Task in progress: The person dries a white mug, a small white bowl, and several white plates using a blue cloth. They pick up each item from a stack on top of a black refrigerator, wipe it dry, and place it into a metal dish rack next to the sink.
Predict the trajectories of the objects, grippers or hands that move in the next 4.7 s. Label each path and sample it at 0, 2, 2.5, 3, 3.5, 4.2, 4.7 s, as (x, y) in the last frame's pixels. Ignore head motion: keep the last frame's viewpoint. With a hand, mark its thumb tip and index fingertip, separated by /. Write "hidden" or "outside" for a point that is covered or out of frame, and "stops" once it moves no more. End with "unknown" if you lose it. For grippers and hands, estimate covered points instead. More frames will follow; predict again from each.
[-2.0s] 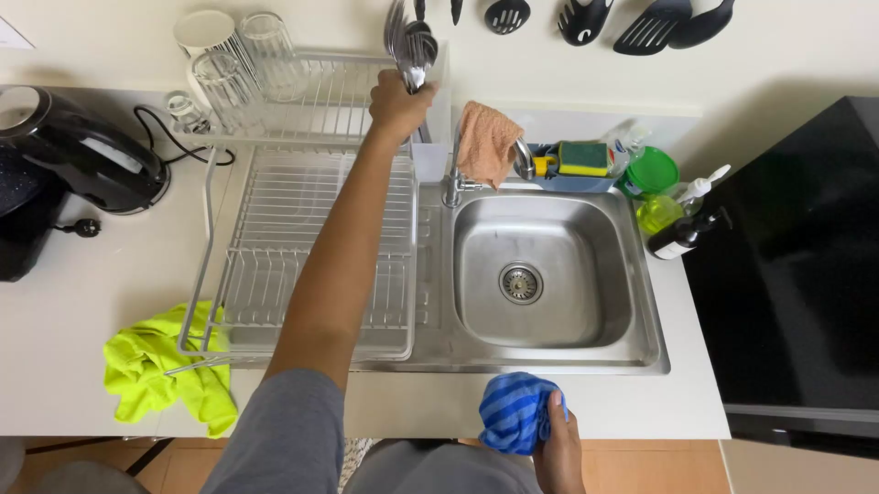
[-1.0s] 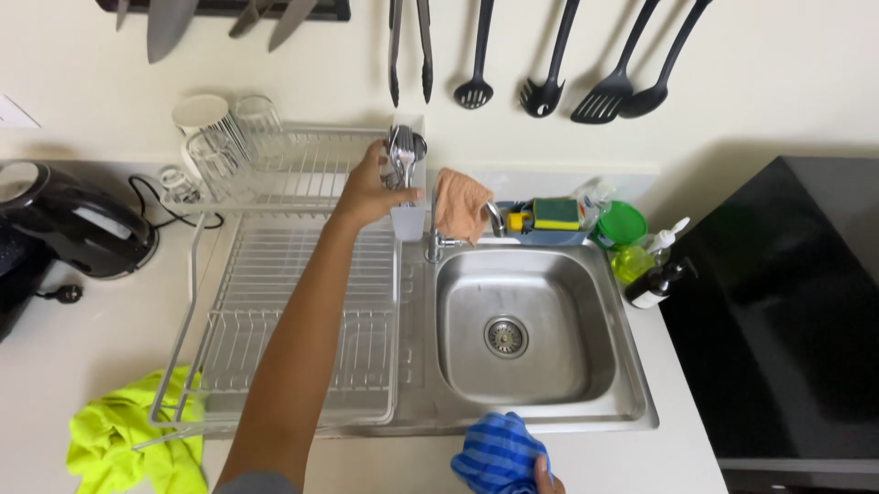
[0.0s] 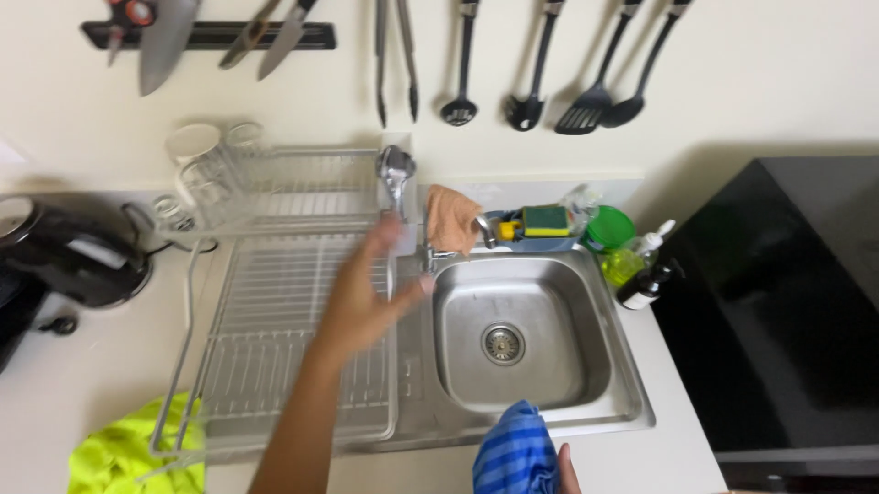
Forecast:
blue striped cloth: (516, 454) outside outside outside (676, 456) (670, 394) (608, 379)
white mug: hidden outside outside outside (526, 344) (524, 318) (574, 387)
left hand: (434, 288)/(400, 221) outside outside outside (532, 358)/(505, 324) (536, 324)/(510, 310) (588, 404)/(545, 360)
right hand: (569, 439)/(522, 422) outside outside outside (697, 443)/(686, 446) (694, 394)/(675, 396) (579, 415)/(557, 387)

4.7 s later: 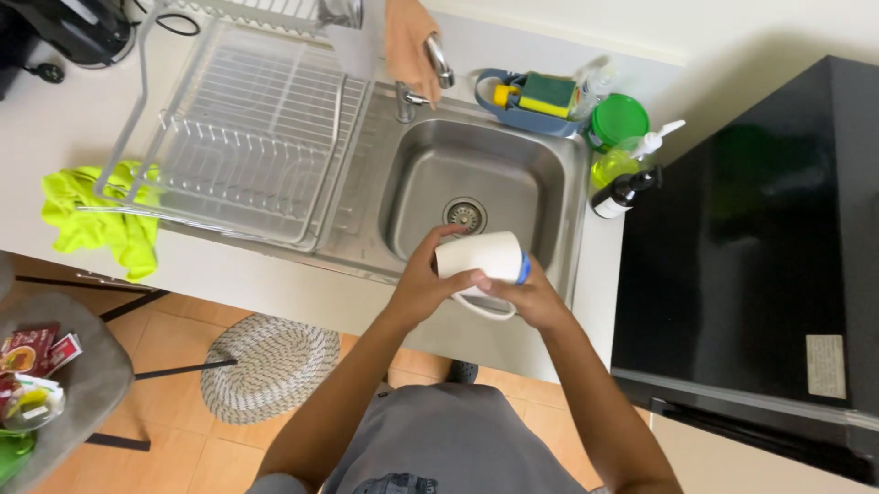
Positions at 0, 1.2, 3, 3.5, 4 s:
blue striped cloth: (523, 269) (414, 338) hidden hidden hidden
white mug: (479, 261) (359, 319) outside outside outside
left hand: (480, 276)/(466, 230) (365, 348)/(374, 295) outside outside (176, 1)/outside
right hand: (479, 290)/(473, 263) (434, 380)/(419, 332) unknown

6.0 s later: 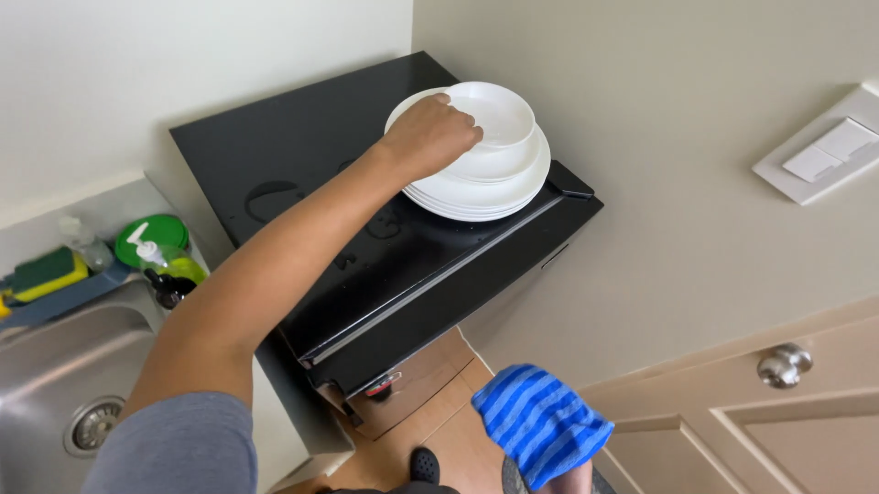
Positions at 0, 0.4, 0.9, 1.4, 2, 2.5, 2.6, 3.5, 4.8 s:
blue striped cloth: (541, 423) (550, 369) (601, 303) (478, 376) outside outside outside outside outside
clear round plastic lid: (488, 113) (481, 107) (554, 289) (399, 402) outside outside outside outside hidden
left hand: (455, 134)/(458, 141) (450, 133)/(450, 133) (535, 337)/(513, 319) (381, 462)/(387, 426) outside outside outside outside outside
right hand: (583, 475)/(549, 449) (586, 366)/(553, 351) (627, 322)/(587, 287) (467, 377)/(471, 354) outside outside outside outside outside

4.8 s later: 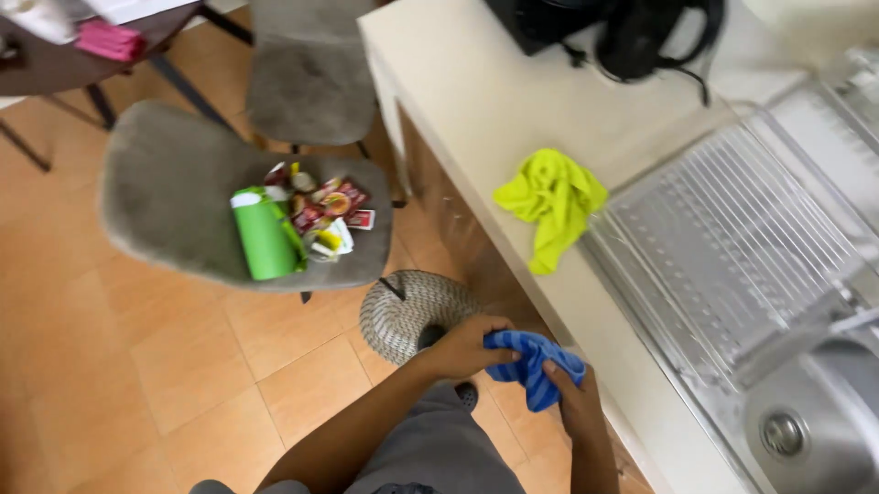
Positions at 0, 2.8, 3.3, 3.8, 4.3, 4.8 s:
blue striped cloth: (536, 365) hidden hidden hidden (417, 308) (545, 346)
clear pitcher with white lid: hidden outside outside outside (425, 205) (596, 252)
left hand: (519, 361)/(520, 351) outside outside outside (339, 123)/(324, 145) (526, 155)/(509, 188)

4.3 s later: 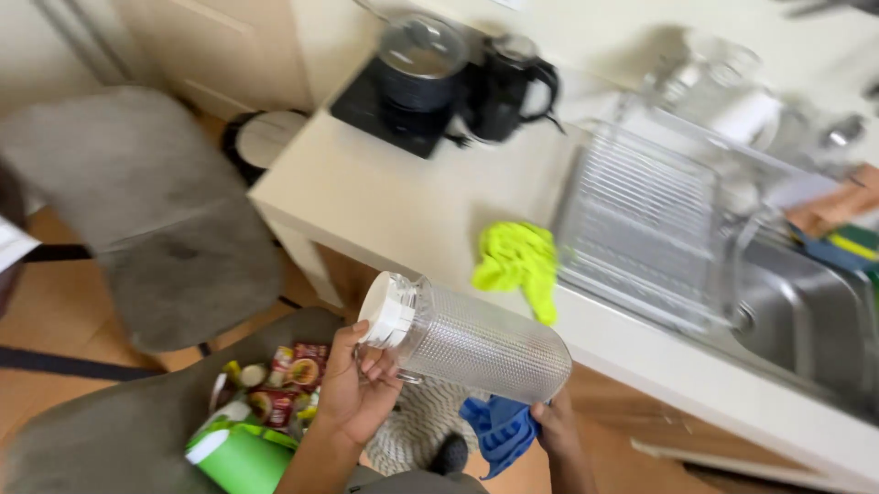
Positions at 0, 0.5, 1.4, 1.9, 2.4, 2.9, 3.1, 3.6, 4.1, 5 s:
blue striped cloth: (500, 431) (620, 389) (654, 208) (644, 197) (625, 190) (626, 192) (633, 196) (692, 195) (772, 300) outside
clear pitcher with white lid: (467, 340) (615, 297) (641, 146) (628, 137) (609, 138) (605, 143) (610, 143) (632, 146) stops
left hand: (362, 322)/(359, 351) (529, 253)/(534, 287) (587, 126)/(589, 148) (578, 119)/(581, 137) (556, 120)/(570, 138) (566, 135)/(565, 137) (573, 142)/(561, 139) (610, 139)/(590, 143) (775, 280)/(755, 280) outside
right hand: (535, 405)/(529, 357) (671, 356)/(655, 341) (695, 160)/(675, 181) (680, 144)/(666, 163) (659, 138)/(654, 157) (657, 143)/(656, 157) (665, 151)/(664, 162) (744, 151)/(727, 158) (800, 275)/(808, 253) outside

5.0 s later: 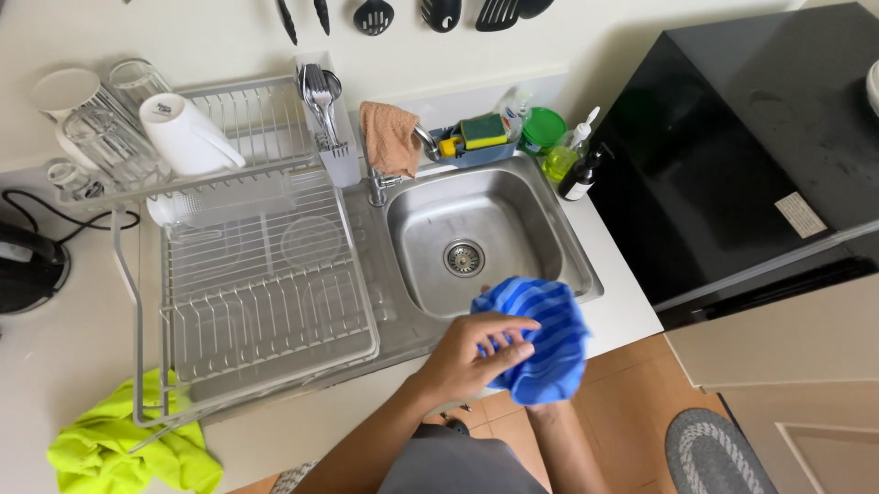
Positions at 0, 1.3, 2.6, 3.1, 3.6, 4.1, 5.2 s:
blue striped cloth: (538, 338) (452, 317) hidden hidden hidden (638, 235) (514, 251)
small white bowl: hidden hidden outside outside outside (617, 201) (481, 252)
left hand: (526, 347)/(526, 320) (434, 306)/(435, 291) outside outside (849, 65)/(839, 69) (603, 201)/(591, 180) (451, 241)/(446, 233)
right hand: (564, 313)/(513, 289) (483, 309)/(470, 290) unknown

